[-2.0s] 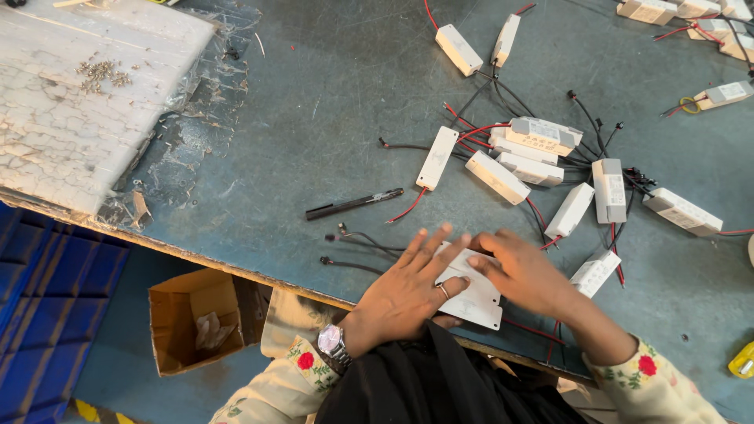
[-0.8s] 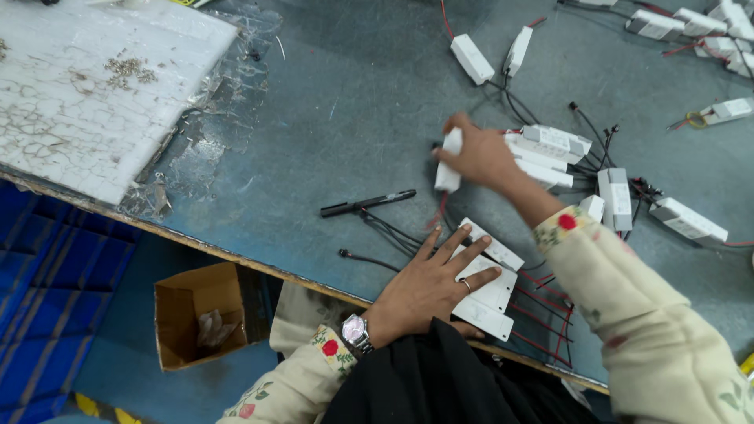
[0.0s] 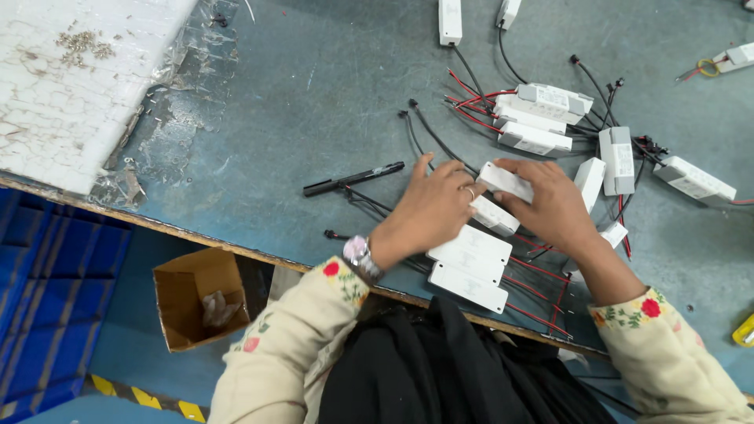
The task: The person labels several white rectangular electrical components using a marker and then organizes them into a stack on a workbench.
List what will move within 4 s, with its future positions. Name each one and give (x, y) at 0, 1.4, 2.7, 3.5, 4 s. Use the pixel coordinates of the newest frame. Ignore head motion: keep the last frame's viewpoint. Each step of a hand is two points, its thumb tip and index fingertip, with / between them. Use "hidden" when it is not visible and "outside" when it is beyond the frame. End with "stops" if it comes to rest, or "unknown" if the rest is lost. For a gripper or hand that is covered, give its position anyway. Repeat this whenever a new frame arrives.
white rectangular wired module: (489, 212) (471, 220) stops
white rectangular wired module: (509, 183) (484, 200) stops
white rectangular wired module: (587, 186) (685, 158) (488, 178) stops
white rectangular wired module: (535, 140) (535, 140) (545, 140) (535, 139) (510, 134)
left hand: (474, 216)/(482, 186) (482, 306)/(502, 231) stops
right hand: (498, 198)/(500, 164) (679, 173)/(683, 149) (546, 154)/(549, 134) (531, 159)/(544, 148) (514, 144)/(508, 131)

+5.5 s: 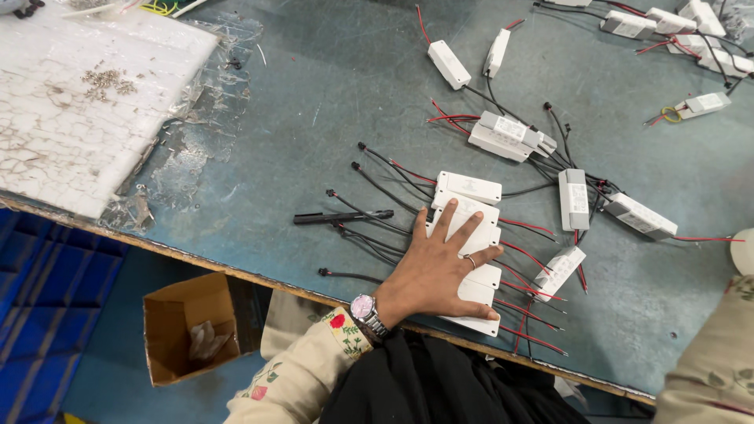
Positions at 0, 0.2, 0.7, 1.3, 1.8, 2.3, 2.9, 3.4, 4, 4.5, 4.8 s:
black marker pen: (344, 217) (344, 217) (344, 217) (344, 217) (344, 217) (344, 217) (344, 217) (333, 217) (518, 80) (513, 289) (467, 338)
white rectangular wired module: (469, 187) (469, 187) (469, 187) (482, 162) (545, 101) (474, 196) (468, 180) (484, 173) stops
white rectangular wired module: hidden (681, 89) (476, 157) (475, 160) (475, 160) (475, 160) (467, 162) (476, 161) (485, 159) stops
left hand: (493, 320)/(497, 249) (494, 321)/(497, 249) (494, 322)/(498, 253) (495, 319)/(497, 249) (495, 323)/(496, 254) (493, 327)/(497, 258) (484, 330)/(500, 262) (490, 330)/(494, 252) (493, 329)/(498, 256) (433, 263)/(475, 232) (340, 268)/(410, 320)
right hand: (706, 86)/(731, 66) (698, 93)/(716, 69) (483, 163)/(470, 147) (486, 181)/(481, 145) (554, 153)/(544, 140) (486, 196)/(473, 184) (449, 189)/(439, 148) (324, 225)/(315, 213) (499, 119)/(495, 105) (511, 295)/(509, 287) (462, 349)/(451, 349)

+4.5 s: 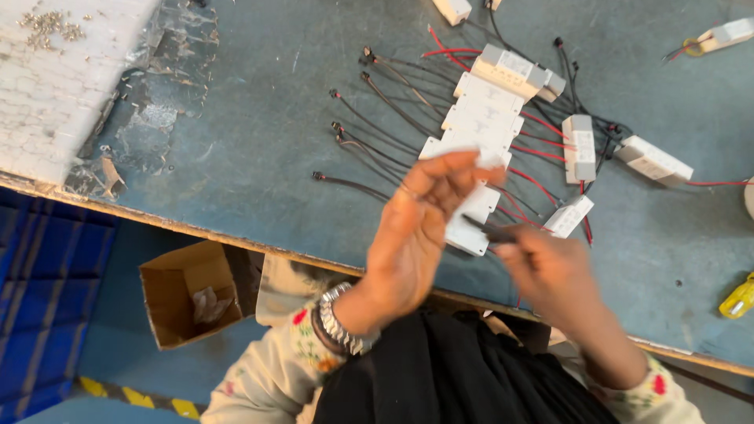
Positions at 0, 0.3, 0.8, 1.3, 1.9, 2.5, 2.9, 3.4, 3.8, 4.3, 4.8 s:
black marker pen: (509, 239) (457, 285) (573, 259) (521, 224) (581, 174) (503, 191) (489, 192) (481, 188) (482, 191) (476, 195) (474, 195)
white rectangular wired module: (462, 212) (462, 212) (462, 212) (462, 212) (458, 179) (407, 161) stops
white rectangular wired module: (468, 193) (468, 193) (468, 193) (468, 193) (455, 153) (433, 158) stops
left hand: (415, 209)/(468, 176) (313, 210)/(387, 268) (453, 200)/(453, 153) (456, 237)/(472, 159) (432, 234)/(438, 193) (430, 228)/(427, 198) (427, 227)/(425, 196) (425, 228)/(423, 199) stops
right hand: (505, 246)/(504, 236) (446, 296)/(436, 296) (573, 276)/(564, 250) (536, 252)/(534, 211) (594, 183)/(572, 173) (498, 206)/(491, 197) (462, 215)/(462, 205) (458, 208)/(457, 196) (448, 218)/(454, 214) (441, 222)/(452, 218) (441, 222)/(450, 216)

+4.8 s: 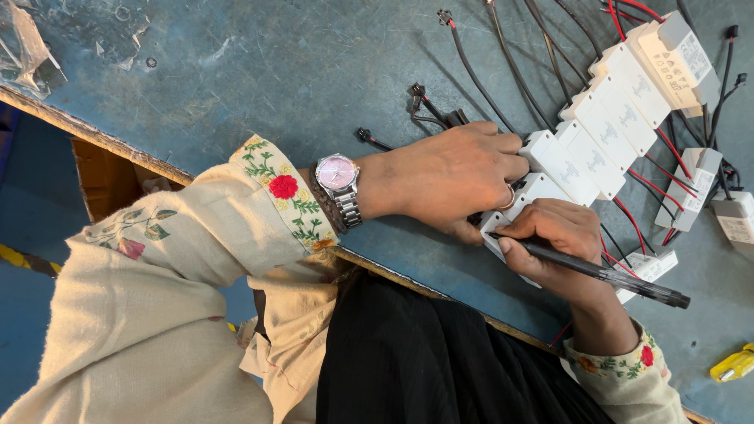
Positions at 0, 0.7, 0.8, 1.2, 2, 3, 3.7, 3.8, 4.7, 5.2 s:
black marker pen: (589, 267) (596, 265) (594, 264) (594, 265) (611, 264) (624, 252) (624, 254) (624, 255) (624, 253) (630, 254)
left hand: (474, 241)/(482, 206) (472, 240)/(479, 204) (473, 239)/(481, 203) (473, 240)/(480, 204) (475, 241)/(485, 207) (478, 256)/(521, 202) stops
right hand: (499, 240)/(513, 235) (504, 236)/(519, 237) (502, 235)/(516, 234) (504, 235)/(517, 234) (515, 232)/(528, 234) (535, 222)/(544, 222) (534, 221)/(545, 223) (534, 222)/(545, 223) (538, 218)/(547, 221) (541, 220)/(550, 222)

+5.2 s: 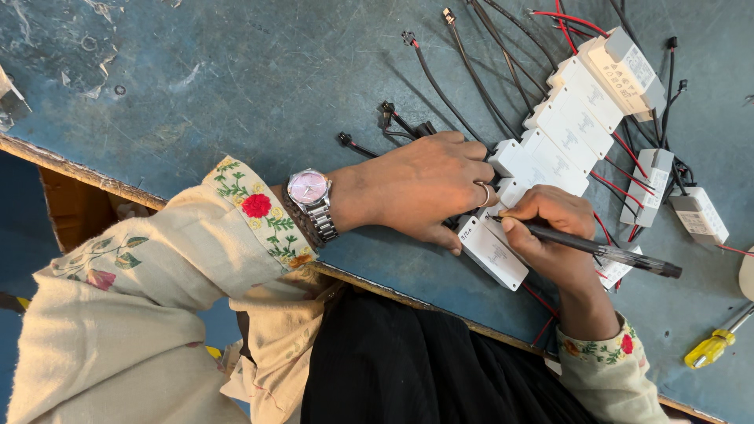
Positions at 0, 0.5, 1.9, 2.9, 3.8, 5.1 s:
white rectangular wired module: (492, 253) (492, 253) (492, 253) (492, 253) (466, 268) (458, 266)
white rectangular wired module: (511, 239) (511, 239) (511, 239) (511, 239) (485, 248) (479, 244)
white rectangular wired module: (527, 210) (527, 210) (527, 210) (527, 210) (504, 222) (498, 221)
white rectangular wired module: (524, 172) (524, 172) (524, 172) (524, 172) (524, 172) (518, 198)
left hand: (450, 255)/(483, 204) (450, 254)/(484, 204) (447, 257)/(480, 207) (449, 255)/(482, 205) (464, 199)/(465, 194) (464, 193)/(457, 186)

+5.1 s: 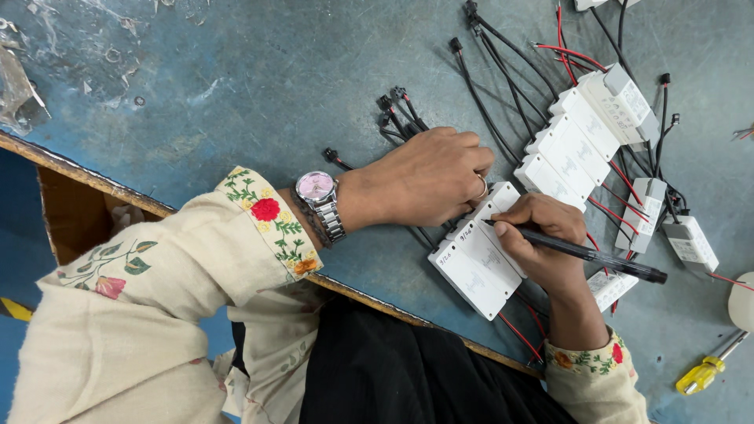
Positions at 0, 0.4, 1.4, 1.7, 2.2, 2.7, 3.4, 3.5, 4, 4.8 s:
black marker pen: (575, 250) (571, 248) (574, 245) (573, 244) (578, 241) (591, 240) (574, 238) (574, 237) (576, 233) (579, 228)
white rectangular wired module: (467, 280) (467, 280) (467, 280) (467, 280) (467, 280) (445, 299) stops
white rectangular wired module: (484, 259) (484, 259) (484, 259) (484, 259) (484, 259) (465, 276) stops
white rectangular wired module: (502, 238) (502, 238) (502, 238) (502, 238) (502, 238) (488, 255) stops
white rectangular wired module: (518, 213) (517, 211) (517, 211) (517, 211) (517, 211) (503, 231) stops
right hand: (496, 222)/(507, 225) (494, 221)/(502, 223) (498, 217)/(507, 219) (500, 214)/(505, 216) (501, 210)/(507, 215) (511, 215)/(512, 219) (500, 212)/(503, 211) (501, 211)/(501, 210) (501, 210)/(505, 212) (502, 201)/(509, 208)

